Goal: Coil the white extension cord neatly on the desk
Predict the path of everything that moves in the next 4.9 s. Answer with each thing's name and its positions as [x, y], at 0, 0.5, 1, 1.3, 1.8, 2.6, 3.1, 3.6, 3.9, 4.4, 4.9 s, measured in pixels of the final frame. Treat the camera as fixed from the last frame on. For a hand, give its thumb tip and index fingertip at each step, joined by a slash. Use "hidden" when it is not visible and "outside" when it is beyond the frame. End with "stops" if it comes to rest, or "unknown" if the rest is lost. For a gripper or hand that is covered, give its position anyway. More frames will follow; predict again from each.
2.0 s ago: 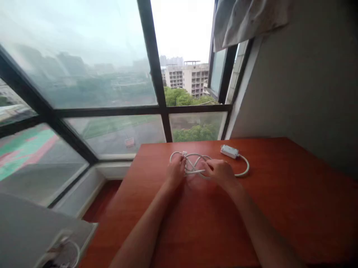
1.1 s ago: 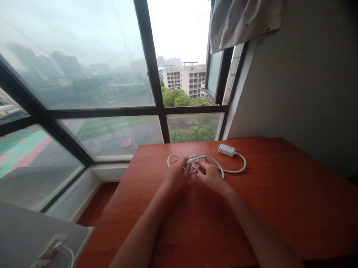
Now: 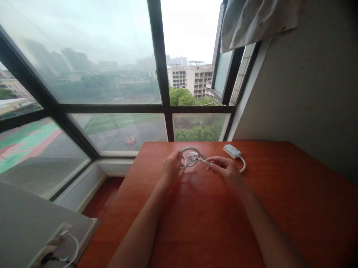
white extension cord: [199, 157] [201, 158] [204, 160] [205, 160] [208, 162] [209, 159] [208, 160] stops
left hand: [182, 155]/[184, 153] [179, 154]/[180, 154] [182, 156]/[184, 155] [183, 158]/[185, 156] [183, 157]/[184, 157] [184, 157]/[182, 154] [180, 158]/[182, 157] [190, 165]/[193, 165] [192, 165]/[195, 165] [192, 165]/[195, 161] [193, 176]/[186, 173]
right hand: [210, 165]/[206, 161] [202, 187]/[196, 184] [212, 166]/[212, 169] [215, 178]/[223, 182] [226, 157]/[225, 150] [247, 148]/[247, 143] [248, 150]/[249, 160] [230, 151]/[229, 153] [220, 156]/[217, 157] [209, 165]/[209, 177] [205, 170]/[202, 167]

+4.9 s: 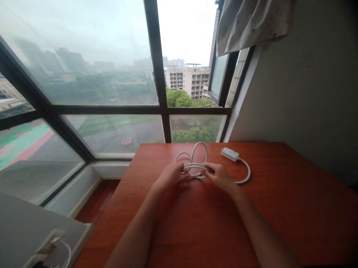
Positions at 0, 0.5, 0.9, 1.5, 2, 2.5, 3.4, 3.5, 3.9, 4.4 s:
left hand: [190, 178]/[183, 174] [185, 173]/[184, 172] [167, 172]/[168, 175] [177, 177]/[181, 176] [183, 180]/[186, 182] [163, 172]/[166, 174] [168, 159]/[169, 159] [169, 159]/[170, 158] [171, 154]/[172, 150] [167, 149]/[168, 146]
right hand: [201, 171]/[199, 169] [211, 159]/[209, 166] [214, 158]/[212, 166] [211, 162]/[207, 158] [208, 164]/[207, 159] [207, 165]/[204, 167] [216, 162]/[212, 164] [216, 161]/[212, 162] [216, 163]/[215, 155] unknown

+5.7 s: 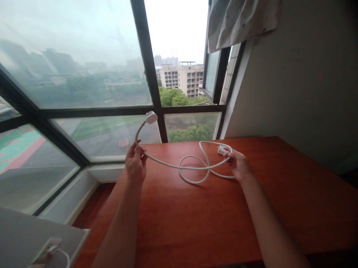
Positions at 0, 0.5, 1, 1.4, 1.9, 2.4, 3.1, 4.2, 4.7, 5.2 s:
white extension cord: [199, 165] [199, 163] [198, 165] [199, 165] [199, 165] [200, 164] [198, 166] [200, 171] stops
left hand: [142, 146]/[140, 141] [147, 146]/[147, 141] [156, 148]/[156, 143] [158, 148]/[159, 143] [160, 149]/[161, 145] [153, 147]/[156, 144] [133, 148]/[135, 146] [181, 156]/[181, 159] [179, 165]/[186, 158] [186, 164]/[188, 163]
right hand: [227, 155]/[224, 150] [212, 165]/[207, 163] [204, 162]/[202, 164] [205, 159]/[203, 165] [206, 161]/[203, 163] [212, 154]/[207, 157] [215, 152]/[213, 153] [206, 166]/[203, 162] [206, 161]/[206, 158] [213, 159]/[214, 150]

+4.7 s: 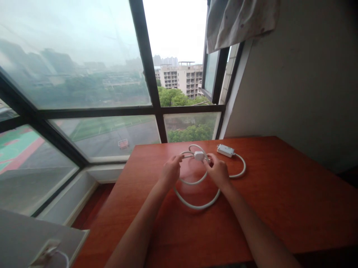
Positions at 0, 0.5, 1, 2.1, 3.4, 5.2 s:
white extension cord: [200, 173] [201, 171] [199, 171] [197, 170] [195, 169] [186, 176]
left hand: [178, 165]/[185, 158] [185, 164]/[188, 163] [161, 150]/[163, 151] [119, 146]/[118, 144] [155, 150]/[156, 150] [162, 163]/[161, 168]
right hand: [205, 161]/[205, 157] [213, 158]/[213, 150] [214, 159]/[213, 151] [221, 160]/[221, 159] [199, 162]/[201, 157] [176, 161]/[176, 161]

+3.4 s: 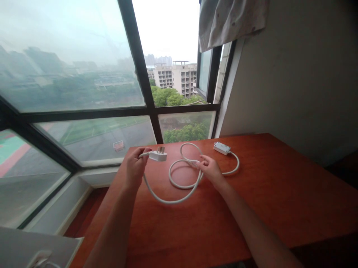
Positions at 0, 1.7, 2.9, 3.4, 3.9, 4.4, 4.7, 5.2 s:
white extension cord: [191, 170] [182, 178] [194, 171] [194, 172] [182, 169] [195, 169] [195, 169] [192, 167]
left hand: [150, 152]/[151, 153] [158, 166]/[157, 170] [184, 168]/[186, 165] [152, 170]/[157, 160] [121, 163]/[122, 156] [161, 159]/[159, 152] [182, 172]/[191, 163] [169, 159]/[173, 160]
right hand: [195, 163]/[197, 158] [172, 163]/[172, 163] [207, 143]/[206, 140] [235, 139]/[235, 136] [228, 141]/[227, 139] [233, 139]/[228, 133] [220, 138]/[214, 134] [231, 155]/[233, 154]

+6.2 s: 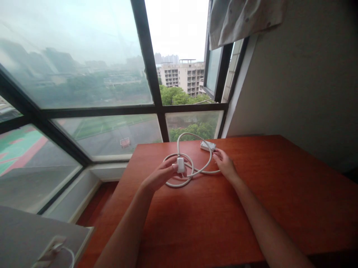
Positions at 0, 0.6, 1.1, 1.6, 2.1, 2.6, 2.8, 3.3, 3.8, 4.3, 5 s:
white extension cord: [194, 164] [193, 164] [195, 164] [194, 169] [193, 170] [190, 167] [189, 167] [192, 168] [190, 168] stops
left hand: [178, 166]/[187, 162] [168, 152]/[180, 157] [176, 160]/[178, 162] [187, 175]/[187, 175] [190, 182]/[194, 179] [173, 171]/[172, 170] [172, 169]/[170, 170] [173, 168]/[170, 171] [166, 154]/[165, 156] [170, 153]/[170, 156] [169, 156]/[171, 161]
right hand: [214, 155]/[214, 150] [212, 155]/[211, 149] [210, 157]/[208, 151] [206, 160]/[205, 159] [204, 164]/[202, 163] [197, 177]/[191, 179] [204, 160]/[201, 163] [206, 150]/[206, 145] [203, 158]/[202, 157] [200, 160]/[199, 157] [203, 160]/[198, 158]

